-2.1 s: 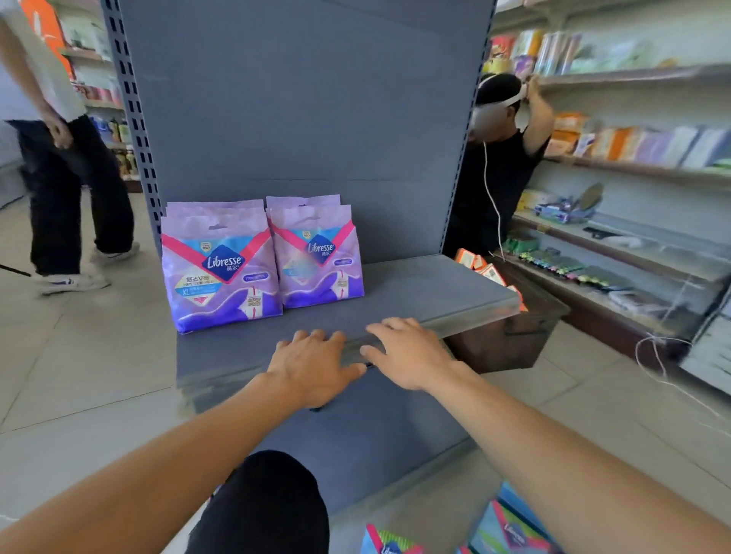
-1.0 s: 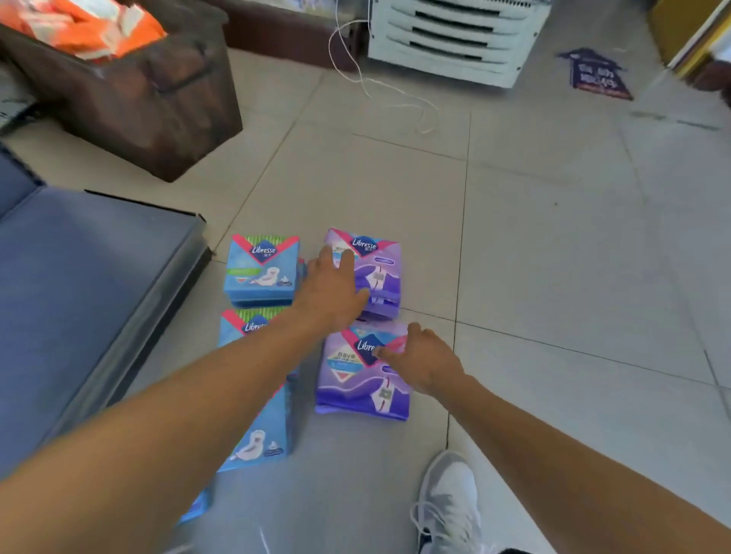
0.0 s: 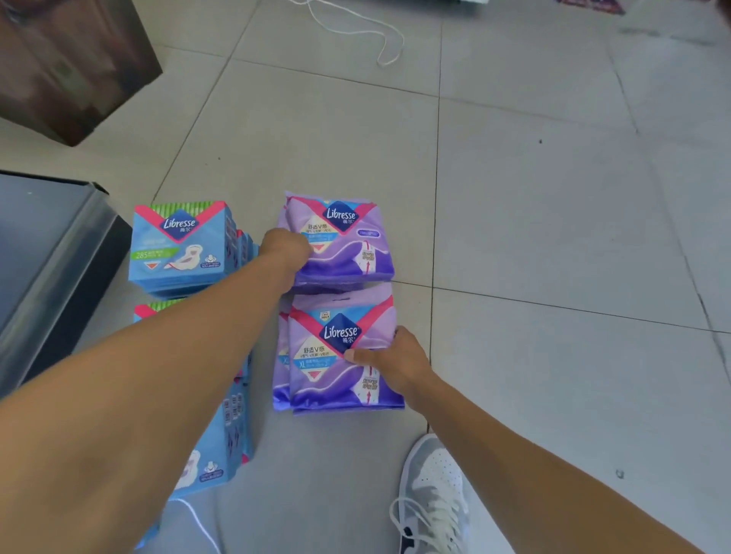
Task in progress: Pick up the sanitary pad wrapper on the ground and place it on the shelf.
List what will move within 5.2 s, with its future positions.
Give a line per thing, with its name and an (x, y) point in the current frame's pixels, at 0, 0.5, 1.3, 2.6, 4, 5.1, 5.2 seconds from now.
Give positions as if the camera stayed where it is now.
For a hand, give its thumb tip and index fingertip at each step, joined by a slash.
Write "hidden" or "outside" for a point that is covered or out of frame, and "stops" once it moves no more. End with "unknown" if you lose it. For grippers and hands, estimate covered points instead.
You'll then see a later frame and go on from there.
purple Libresse pad pack: (339, 238) (277, 127) hidden hidden hidden hidden hidden
purple Libresse pad pack: (344, 350) (330, 322) hidden hidden hidden hidden hidden
left hand: (309, 245)/(302, 244) (226, 151)/(210, 117) unknown
right hand: (345, 350)/(369, 336) (338, 314)/(362, 286) unknown

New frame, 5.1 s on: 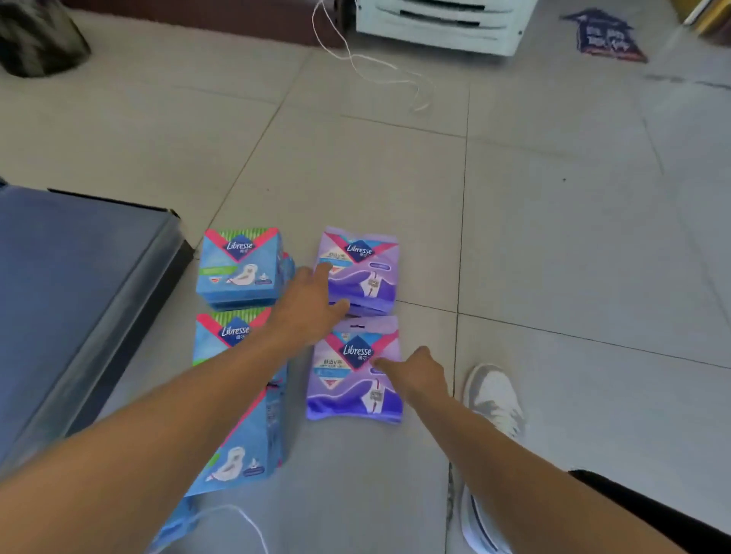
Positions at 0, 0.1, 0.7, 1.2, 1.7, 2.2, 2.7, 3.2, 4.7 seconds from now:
purple Libresse pad pack: (359, 268) (359, 268) (367, 275) (380, 223) hidden hidden hidden hidden hidden
purple Libresse pad pack: (355, 369) (355, 369) (360, 368) (383, 357) hidden hidden hidden hidden hidden
left hand: (344, 300)/(327, 265) (349, 292)/(332, 260) (363, 290)/(332, 281) (371, 261)/(345, 239) unknown
right hand: (366, 357)/(404, 361) (358, 361)/(398, 364) (357, 369)/(381, 367) (391, 354)/(411, 332) unknown

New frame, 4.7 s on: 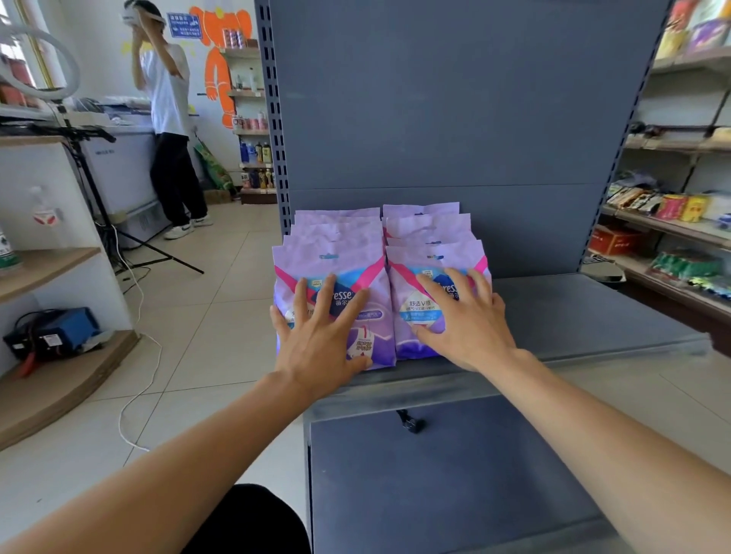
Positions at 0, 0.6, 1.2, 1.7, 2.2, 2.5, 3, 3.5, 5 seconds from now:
purple Libresse pad pack: (333, 304) (298, 283) stops
left hand: (374, 352)/(362, 283) (542, 433)/(544, 391) outside/(704, 519) outside outside outside outside outside outside
right hand: (412, 325)/(423, 272) (581, 456)/(584, 420) outside outside outside outside outside outside outside

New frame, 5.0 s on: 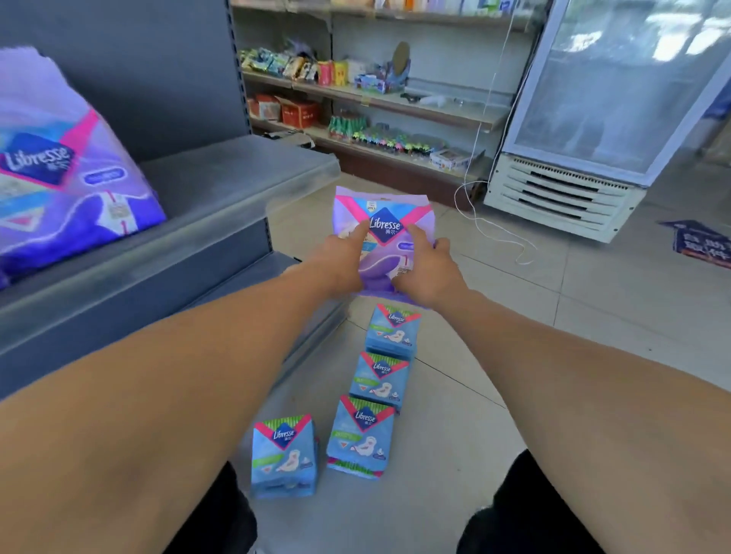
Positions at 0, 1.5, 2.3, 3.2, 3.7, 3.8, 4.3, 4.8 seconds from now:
purple Libresse pad pack: (384, 241) outside (50, 169) (68, 164) (62, 172) (54, 168) (69, 173) (69, 173)
left hand: (359, 279)/(363, 217) outside (2, 244)/outside (61, 266)/(46, 194) (55, 276)/(45, 206) (34, 273)/(28, 208) outside outside
right hand: (396, 276)/(410, 224) (34, 244)/(8, 145) (123, 222)/(92, 158) (53, 236)/(66, 153) (88, 244)/(74, 174) (100, 248)/(91, 193) outside outside

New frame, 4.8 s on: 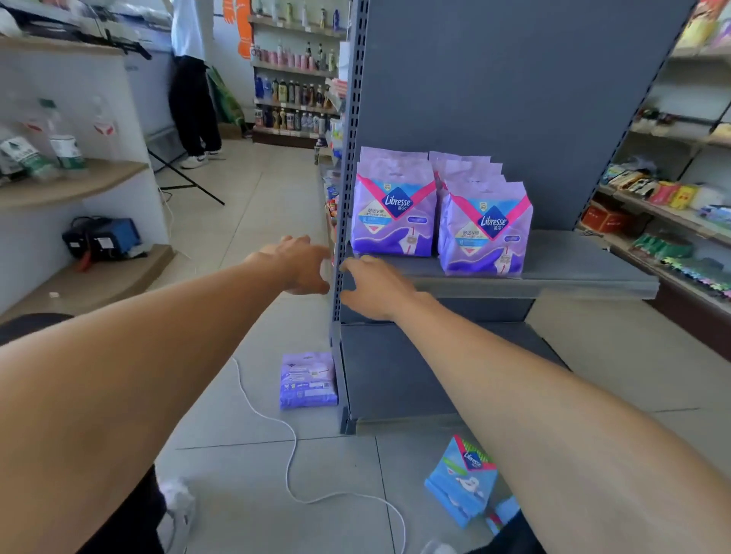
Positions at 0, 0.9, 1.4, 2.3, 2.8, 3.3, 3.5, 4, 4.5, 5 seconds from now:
purple Libresse pad pack: (308, 379) (308, 379) (308, 380) (295, 327) (303, 291) (396, 186) (409, 204) (403, 224) (402, 218) (410, 232)
left hand: (330, 286)/(332, 253) (291, 379)/(289, 364) (297, 382)/(280, 367) (276, 339)/(277, 309) (290, 320)/(280, 272) (382, 208)/(377, 152) (383, 228)/(396, 178) (382, 246)/(393, 199) (412, 254)/(412, 216) (516, 352)/(521, 315)
right hand: (344, 291)/(345, 267) (314, 382)/(312, 368) (301, 396)/(310, 377) (299, 323)/(313, 315) (301, 324)/(337, 262) (394, 210)/(444, 148) (410, 227)/(431, 177) (415, 259)/(417, 218) (439, 261)/(442, 236) (610, 368)/(617, 348)

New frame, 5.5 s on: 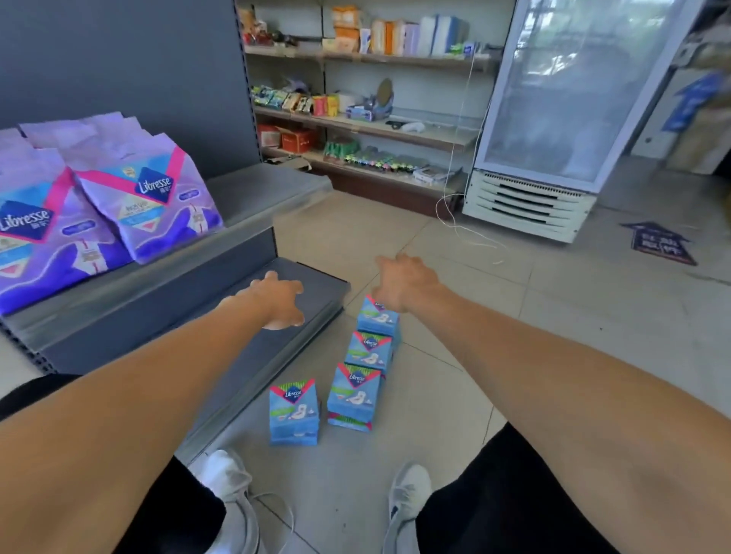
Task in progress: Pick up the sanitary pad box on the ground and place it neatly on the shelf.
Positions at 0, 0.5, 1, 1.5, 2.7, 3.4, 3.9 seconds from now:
blue Libresse pad box: (370, 350) (370, 350) (370, 350) (369, 347) (337, 237) (292, 164) (209, 85)
blue Libresse pad box: (378, 314) (378, 314) (378, 314) (382, 315) (394, 209) (325, 165) (237, 98)
left hand: (300, 318)/(300, 287) (336, 320)/(333, 305) (375, 335)/(353, 328) (371, 348)/(356, 343) (326, 235)/(318, 238) (277, 165)/(273, 156) (200, 76)/(180, 43)
right hand: (376, 288)/(380, 266) (395, 319)/(401, 308) (383, 309)/(401, 317) (380, 312)/(393, 324) (395, 209)/(400, 217) (330, 162)/(341, 162) (244, 91)/(251, 89)

